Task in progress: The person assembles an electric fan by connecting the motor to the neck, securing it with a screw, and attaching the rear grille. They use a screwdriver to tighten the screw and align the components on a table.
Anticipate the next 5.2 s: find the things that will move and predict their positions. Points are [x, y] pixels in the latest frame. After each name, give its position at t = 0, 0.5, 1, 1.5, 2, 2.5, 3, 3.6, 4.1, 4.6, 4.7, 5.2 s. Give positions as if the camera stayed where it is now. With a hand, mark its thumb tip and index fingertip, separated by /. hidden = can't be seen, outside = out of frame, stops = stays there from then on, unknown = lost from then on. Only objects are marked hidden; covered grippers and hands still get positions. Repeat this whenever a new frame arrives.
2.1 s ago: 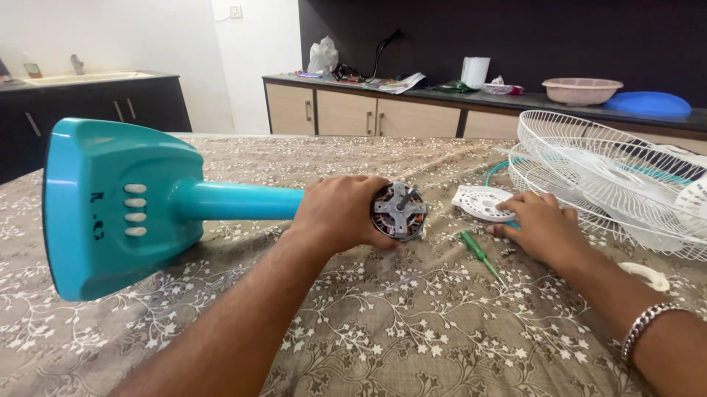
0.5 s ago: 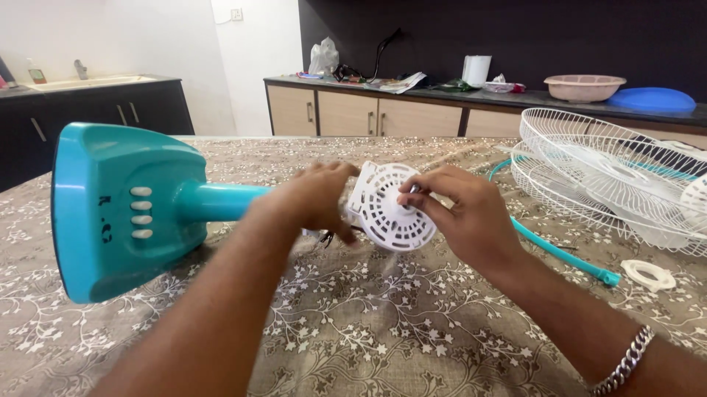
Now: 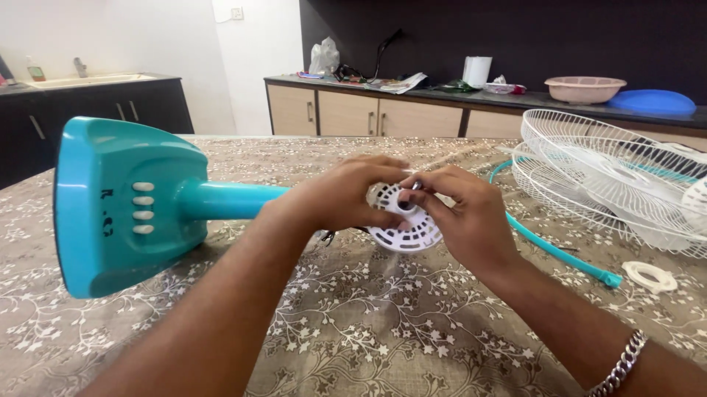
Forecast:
left hand: [411, 230]/[417, 181] [410, 230]/[393, 190] [410, 220]/[397, 168] [416, 204]/[407, 191] [414, 199]/[404, 188] [414, 210]/[406, 196] [408, 196]/[406, 186] [417, 198]/[411, 188] [416, 197]/[410, 186] [417, 203]/[410, 190] [417, 203]/[409, 191] [421, 212]/[412, 200]
right hand: [415, 197]/[406, 185] [415, 194]/[410, 179] [416, 192]/[412, 177] [416, 191]/[414, 177] [414, 192]/[413, 178] [437, 186]/[438, 163] [400, 256]/[437, 177] [404, 255]/[441, 169] [398, 254]/[441, 179] [399, 257]/[441, 181] [399, 257]/[440, 180] [409, 256]/[446, 176]

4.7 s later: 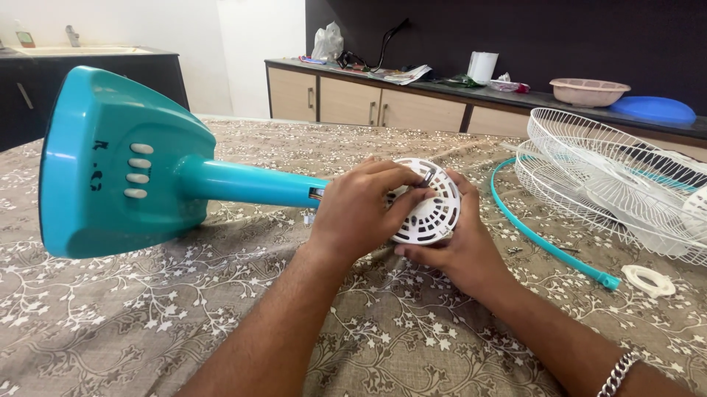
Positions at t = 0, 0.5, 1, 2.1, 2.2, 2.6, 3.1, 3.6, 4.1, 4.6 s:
left hand: [425, 195]/[416, 182] [428, 205]/[419, 192] [431, 210]/[417, 194] [427, 208]/[415, 200] stops
right hand: [402, 250]/[447, 172] [412, 249]/[452, 169] [411, 245]/[447, 168] [405, 256]/[442, 170] [405, 256]/[444, 167] [403, 263]/[447, 168] [451, 229]/[460, 168] [431, 245]/[445, 180] [490, 181]/[485, 184] [440, 258]/[447, 168]

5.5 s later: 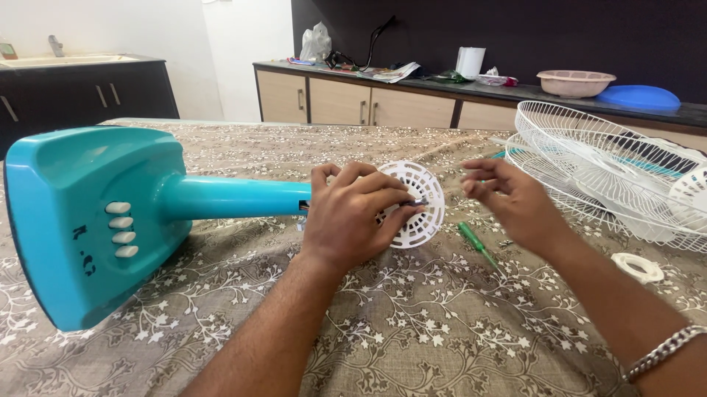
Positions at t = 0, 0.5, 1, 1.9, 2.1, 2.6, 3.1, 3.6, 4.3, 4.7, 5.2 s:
small metal screw: hidden [505, 245] [505, 249] [444, 189] [422, 186] [406, 184] hidden hidden hidden hidden hidden
right hand: [467, 187]/[463, 169] [504, 231]/[497, 225] [508, 249]/[508, 249] [454, 193]/[451, 184] [435, 194]/[435, 187] [419, 192]/[416, 181] [411, 193]/[408, 185] [414, 193]/[412, 184] [416, 206]/[414, 190] [408, 204]/[409, 188] [410, 196]/[405, 186]

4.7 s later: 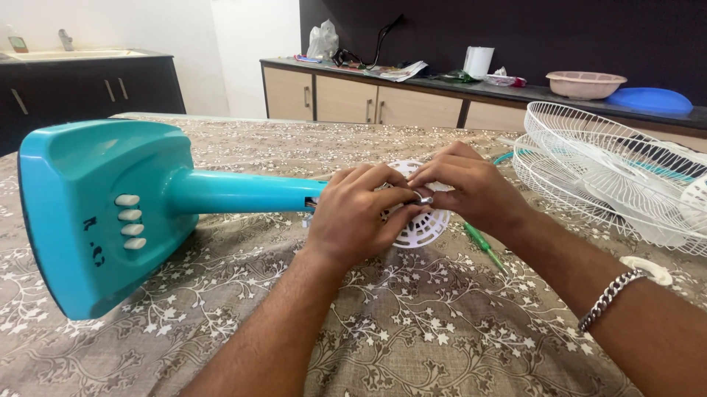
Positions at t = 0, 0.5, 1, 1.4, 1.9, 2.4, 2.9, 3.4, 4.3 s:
small metal screw: hidden hidden hidden [401, 330] hidden hidden hidden [432, 208] [430, 204]
right hand: [414, 203]/[416, 187] [416, 194]/[411, 184] [430, 269]/[430, 250] [428, 343]/[406, 343] [419, 314]/[403, 318] [426, 314]/[419, 309] [441, 252]/[422, 252] [444, 216]/[437, 207] [442, 214]/[437, 205]

